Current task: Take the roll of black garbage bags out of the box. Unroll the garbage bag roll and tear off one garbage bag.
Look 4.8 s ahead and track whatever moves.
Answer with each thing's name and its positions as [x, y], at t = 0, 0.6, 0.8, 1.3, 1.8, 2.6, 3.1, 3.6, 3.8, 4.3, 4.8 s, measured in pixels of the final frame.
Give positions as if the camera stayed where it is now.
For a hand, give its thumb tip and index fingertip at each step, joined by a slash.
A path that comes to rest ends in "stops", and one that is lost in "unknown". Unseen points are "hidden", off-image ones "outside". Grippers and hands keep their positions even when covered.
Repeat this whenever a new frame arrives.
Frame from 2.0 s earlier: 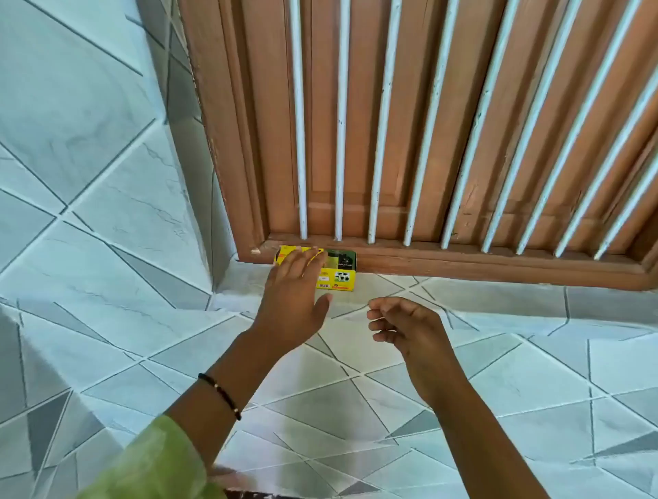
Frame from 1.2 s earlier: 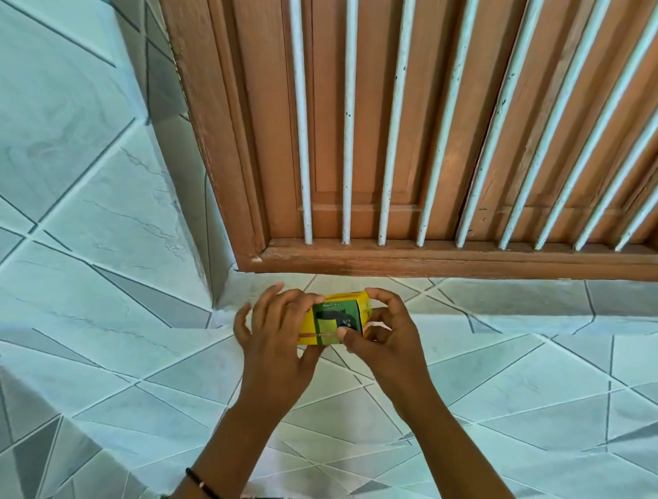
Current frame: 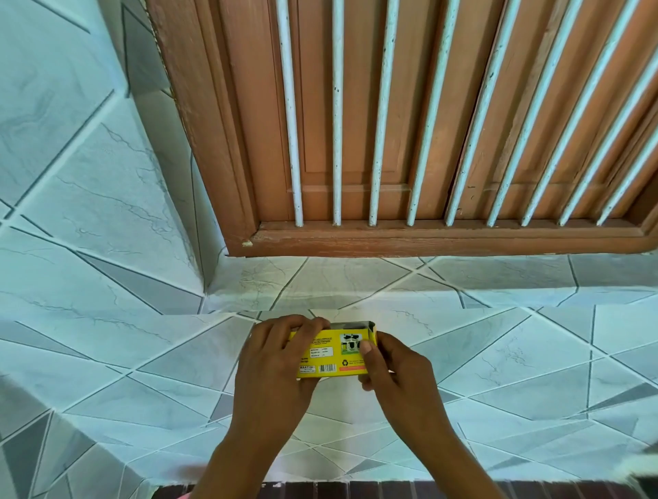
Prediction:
yellow garbage bag box: [327, 351] [317, 361] [314, 360] [307, 361] [314, 378] [311, 370] [292, 308] [299, 255] [301, 257] [294, 258] [294, 258]
roll of black garbage bags: hidden hidden hidden hidden hidden [372, 370] [411, 329] [430, 323] [409, 330] [373, 379] [362, 399]
left hand: [328, 379]/[323, 323] [327, 385]/[315, 330] [325, 384]/[310, 330] [316, 390]/[303, 333] [314, 410]/[315, 348] [306, 404]/[309, 339] [286, 340]/[285, 283] [297, 274]/[294, 230] [301, 276]/[289, 228] [365, 358]/[366, 359] [341, 361]/[351, 374]
right hand: [365, 344]/[351, 349] [387, 349]/[385, 331] [374, 363]/[364, 346] [367, 372]/[357, 374] [352, 386]/[347, 354] [382, 358]/[371, 353] [440, 346]/[448, 336] [462, 344]/[461, 329] [443, 350]/[441, 335] [388, 361]/[377, 350] [366, 380]/[351, 374]

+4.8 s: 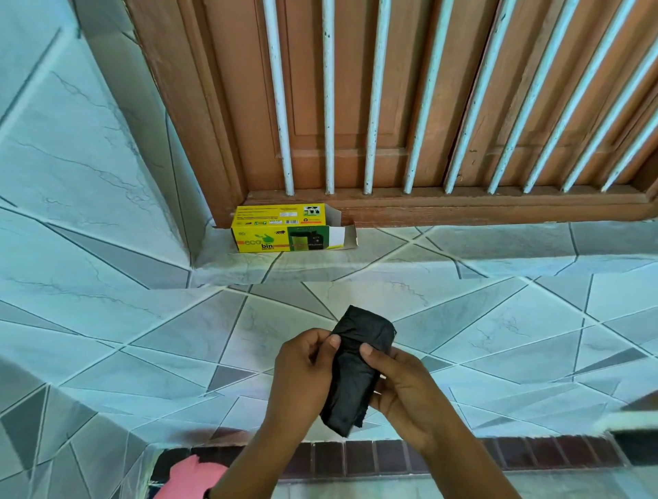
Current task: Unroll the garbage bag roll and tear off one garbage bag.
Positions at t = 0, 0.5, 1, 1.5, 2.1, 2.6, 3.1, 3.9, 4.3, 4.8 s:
roll of black garbage bags: [356, 370] [365, 383] [398, 404] [392, 405] [413, 409] [412, 419] [416, 404] [422, 395] [400, 395] [400, 392]
single black garbage bag: hidden hidden [335, 370] [352, 401] [339, 384] [332, 393] [319, 386] [303, 378] [311, 428] [330, 409]
left hand: [335, 333]/[345, 347] [380, 381]/[367, 368] [297, 345]/[310, 347] [353, 352]/[359, 375] [301, 341]/[312, 351] [291, 346]/[300, 346] [255, 348]/[271, 352] [236, 333]/[236, 331] [321, 360]/[300, 313] [328, 350]/[324, 369]
right hand: [360, 352]/[345, 346] [356, 351]/[347, 347] [374, 361]/[353, 357] [357, 357]/[352, 361] [383, 375]/[375, 363] [379, 387]/[368, 383] [386, 384]/[382, 375] [389, 380]/[380, 370] [359, 382]/[357, 369] [377, 372]/[364, 368]

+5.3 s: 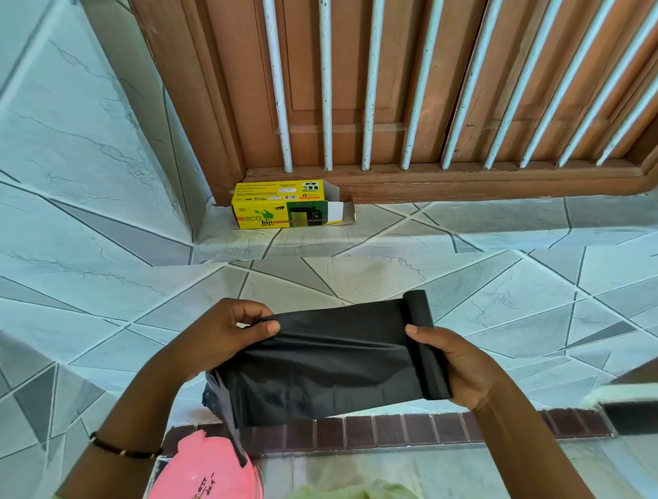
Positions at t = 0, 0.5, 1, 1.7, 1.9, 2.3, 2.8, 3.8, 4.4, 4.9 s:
roll of black garbage bags: [426, 346] [388, 355] [414, 344] [438, 342] [433, 345] [404, 349] [387, 338] [424, 314] [408, 348] [409, 360]
single black garbage bag: [303, 368] [312, 437] [335, 368] [324, 354] [325, 363] [386, 366] [430, 431] [358, 378] [344, 378] [336, 369]
left hand: [281, 320]/[285, 330] [351, 352]/[357, 346] [323, 323]/[318, 339] [276, 317]/[267, 330] [282, 328]/[276, 332] [380, 342]/[378, 310] [392, 332]/[374, 323] [353, 324]/[351, 323] [361, 314]/[363, 325] [352, 326]/[359, 322]
right hand: [404, 335]/[382, 336] [361, 352]/[347, 344] [402, 330]/[382, 330] [420, 324]/[400, 324] [410, 328]/[389, 329] [373, 346]/[362, 340] [365, 360]/[370, 352] [393, 317]/[376, 315] [364, 328]/[355, 316] [369, 353]/[357, 330]

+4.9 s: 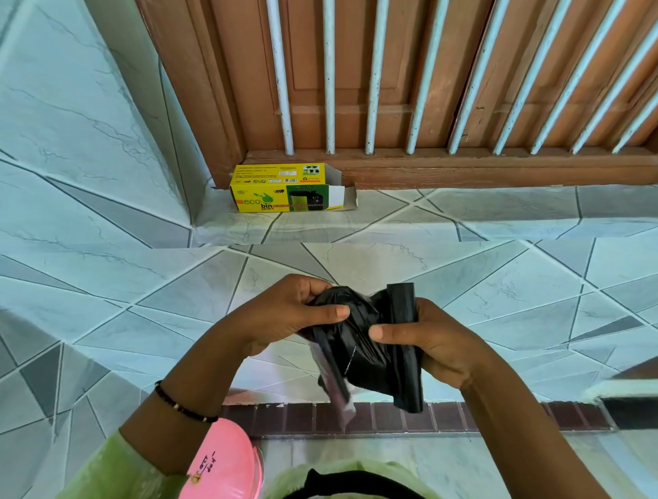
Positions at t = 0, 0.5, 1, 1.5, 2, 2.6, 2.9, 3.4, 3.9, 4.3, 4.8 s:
roll of black garbage bags: [406, 348] [418, 340] [425, 347] [416, 340] [415, 342] [424, 338] [425, 341] [439, 329] [431, 328] [429, 341] [440, 331]
single black garbage bag: [331, 355] [336, 353] [313, 396] [310, 392] [307, 397] [309, 393] [305, 393] [349, 367] [339, 377] [335, 383] [343, 382]
left hand: [349, 312]/[356, 309] [355, 331]/[360, 321] [353, 360]/[369, 331] [360, 348]/[371, 322] [348, 373]/[374, 343] [366, 347]/[365, 345] [361, 354]/[361, 351] [367, 322]/[366, 333] [366, 334]/[374, 333] [367, 346]/[360, 354] [364, 323]/[353, 345]
right hand: [366, 339]/[355, 316] [383, 330]/[364, 305] [374, 349]/[359, 309] [371, 360]/[353, 317] [384, 372]/[363, 346] [381, 352]/[366, 335] [381, 361]/[372, 348] [387, 326]/[367, 317] [383, 329]/[365, 318] [376, 344]/[370, 331] [376, 315]/[362, 315]

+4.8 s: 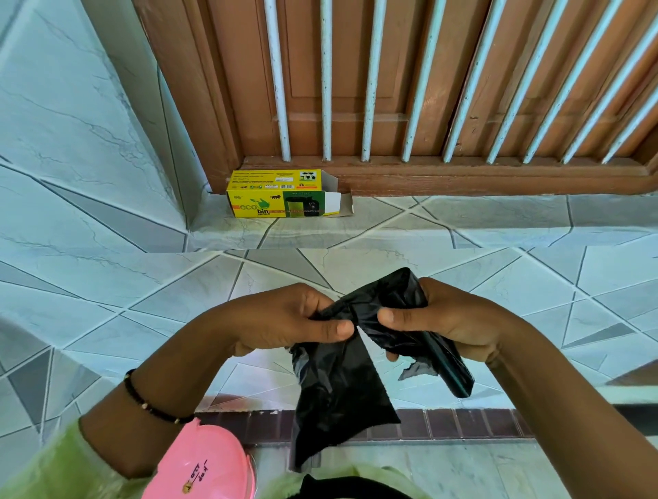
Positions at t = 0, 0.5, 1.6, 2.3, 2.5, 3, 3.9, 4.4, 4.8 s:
roll of black garbage bags: [434, 337] [424, 342] [408, 352] [446, 339] [420, 337] [396, 302] [392, 298] [384, 322] [388, 324]
single black garbage bag: [337, 389] [339, 385] [362, 387] [349, 362] [355, 348] [350, 372] [353, 400] stops
left hand: [359, 329]/[347, 352] [353, 333]/[342, 355] [365, 325]/[364, 337] [340, 302]/[344, 315] [344, 276]/[345, 315] [368, 309]/[363, 317] [364, 311]/[369, 311] [349, 304]/[353, 288] [343, 302]/[350, 292]
right hand: [371, 321]/[358, 321] [367, 330]/[359, 320] [363, 325]/[358, 322] [408, 302]/[412, 310] [397, 284]/[381, 298] [392, 258]/[371, 264] [406, 268]/[399, 260] [379, 316]/[375, 309] [388, 317]/[374, 316]

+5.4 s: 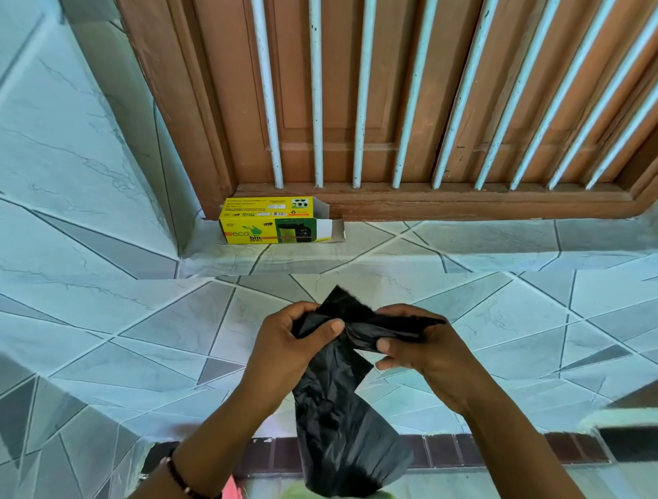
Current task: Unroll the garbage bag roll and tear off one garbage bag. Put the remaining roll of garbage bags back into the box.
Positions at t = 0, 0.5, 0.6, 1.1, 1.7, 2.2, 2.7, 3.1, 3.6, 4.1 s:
yellow garbage bag box: [272, 220] [272, 220] [272, 220] [272, 220] [292, 210] [304, 231] [309, 281] [321, 302] stops
roll of black garbage bags: [380, 329] [376, 327] [372, 324] [369, 313] [391, 282] [412, 268] [386, 289] [366, 287] [359, 283] [347, 290]
single black garbage bag: [341, 427] [342, 421] [345, 414] [343, 407] [331, 326] [337, 319] [337, 408] [332, 421] [329, 418] [338, 411]
left hand: [343, 322]/[338, 313] [346, 327]/[347, 307] [339, 316]/[342, 313] [339, 308]/[340, 303] [300, 221]/[287, 182] [312, 259]/[301, 209] [330, 303]/[311, 256] [351, 330]/[325, 282] [355, 329]/[327, 281] [353, 333]/[327, 287]
right hand: [372, 356]/[369, 321] [386, 331]/[373, 317] [371, 345]/[367, 319] [368, 333]/[366, 304] [394, 296]/[394, 276] [418, 282]/[414, 262] [383, 305]/[380, 281] [389, 286]/[403, 260] [378, 301]/[362, 289] [372, 309]/[355, 289]

